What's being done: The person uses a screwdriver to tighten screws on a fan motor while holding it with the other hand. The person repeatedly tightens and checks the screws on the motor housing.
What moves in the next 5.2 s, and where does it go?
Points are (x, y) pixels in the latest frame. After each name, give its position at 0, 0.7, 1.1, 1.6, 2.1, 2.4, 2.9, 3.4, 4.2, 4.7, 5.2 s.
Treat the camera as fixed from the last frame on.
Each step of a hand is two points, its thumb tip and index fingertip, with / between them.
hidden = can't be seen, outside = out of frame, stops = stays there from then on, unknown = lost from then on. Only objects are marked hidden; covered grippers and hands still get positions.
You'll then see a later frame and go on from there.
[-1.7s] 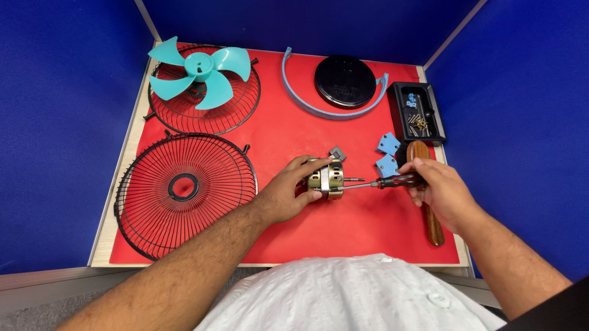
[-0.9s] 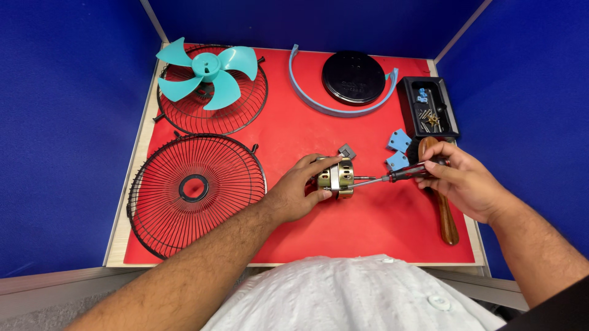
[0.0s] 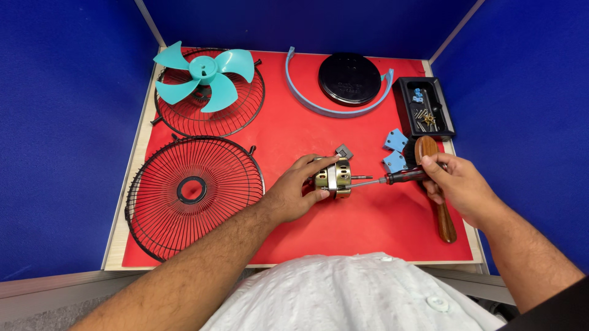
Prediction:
left hand: (325, 197)/(337, 157) (326, 195)/(321, 154) stops
right hand: (425, 161)/(418, 172) (424, 171)/(415, 164) (422, 158)/(422, 174) (425, 164)/(420, 162) (421, 176)/(415, 161) (424, 158)/(414, 171) (421, 163)/(418, 176) (421, 172)/(412, 171) (424, 166)/(415, 186) (420, 177)/(415, 191) (422, 175)/(415, 182)

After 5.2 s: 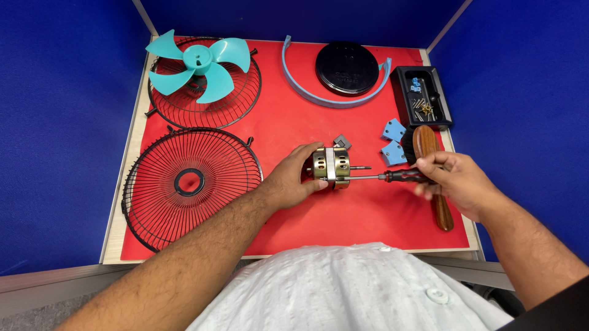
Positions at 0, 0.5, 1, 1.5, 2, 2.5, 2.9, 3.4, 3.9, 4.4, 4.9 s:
right hand: (422, 164)/(416, 171) (420, 165)/(416, 165) (416, 159)/(411, 146) (417, 160)/(410, 155) (412, 157)/(405, 155) (414, 146)/(401, 163) (412, 151)/(405, 155) (415, 154)/(408, 152) (418, 156)/(408, 152) (415, 161)/(412, 152) (413, 165)/(409, 154)

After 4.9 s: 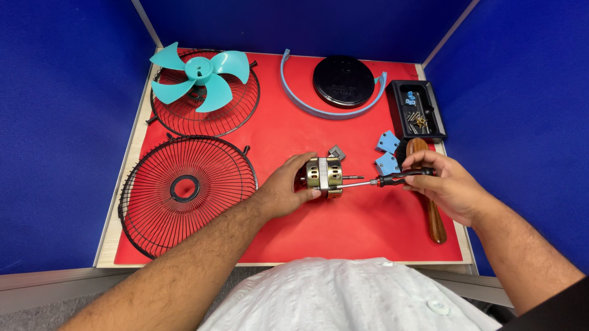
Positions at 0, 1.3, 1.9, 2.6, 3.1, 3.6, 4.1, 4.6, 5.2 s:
right hand: (409, 178)/(406, 167) (415, 166)/(409, 170) (413, 154)/(410, 168) (415, 158)/(408, 165) (409, 178)/(400, 170) (408, 184)/(406, 169) (402, 184)/(402, 182) (403, 193)/(400, 181) (402, 185)/(396, 181)

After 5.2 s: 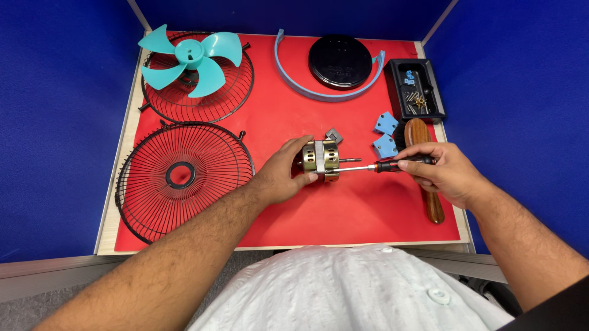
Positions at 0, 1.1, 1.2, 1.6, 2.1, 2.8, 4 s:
screwdriver with black and red handle: (380, 166) (375, 172) (375, 171) (374, 178) (377, 176) (379, 178) (370, 125)
right hand: (403, 166)/(396, 162) (395, 175)/(390, 165) (396, 171)/(390, 167) (392, 185)/(396, 177) (393, 177)/(390, 177) (401, 178)/(397, 183) (353, 153)/(353, 150)

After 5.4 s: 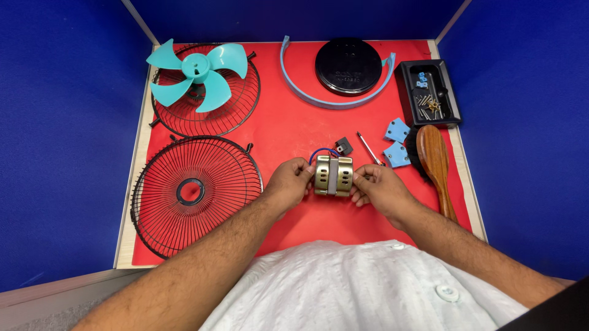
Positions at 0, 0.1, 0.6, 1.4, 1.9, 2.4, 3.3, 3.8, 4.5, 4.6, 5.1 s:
left hand: (314, 167)/(313, 179) (313, 167)/(313, 177) (312, 169)/(310, 174) (310, 164)/(312, 163) (331, 185)/(322, 149) (327, 159)/(320, 153) (333, 178)/(315, 161) (331, 186)/(313, 169) (330, 193)/(318, 177) (330, 192)/(314, 174) (331, 185)/(317, 155)
right hand: (353, 175)/(351, 185) (354, 175)/(350, 182) (353, 174)/(350, 177) (361, 182)/(357, 158) (349, 181)/(347, 152) (351, 166)/(347, 162) (352, 165)/(350, 158) (432, 108)/(433, 104) (425, 123)/(430, 120) (428, 119)/(433, 120) (432, 148)/(434, 146)

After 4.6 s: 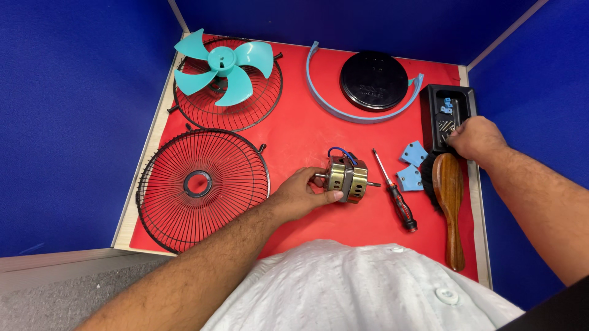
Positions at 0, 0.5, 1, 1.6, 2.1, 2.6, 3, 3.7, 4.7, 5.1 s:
small silver screw: hidden hidden (392, 175) (363, 164) (363, 164) (365, 167) (364, 166) hidden hidden hidden
left hand: (341, 196)/(327, 177) (343, 190)/(332, 159) (342, 186)/(333, 157) (343, 187)/(334, 160) (343, 189)/(334, 157) (343, 188)/(333, 158) (343, 189)/(333, 158) (343, 187)/(332, 156) (344, 190)/(328, 170) (343, 196)/(327, 180)
right hand: (449, 141)/(455, 142) (450, 170)/(452, 167) (389, 181)/(393, 175) (370, 170)/(372, 166) (373, 169)/(372, 167) (375, 172)/(376, 171) (374, 171)/(376, 170) (368, 170)/(368, 161) (467, 142)/(456, 135) (466, 145)/(464, 141)

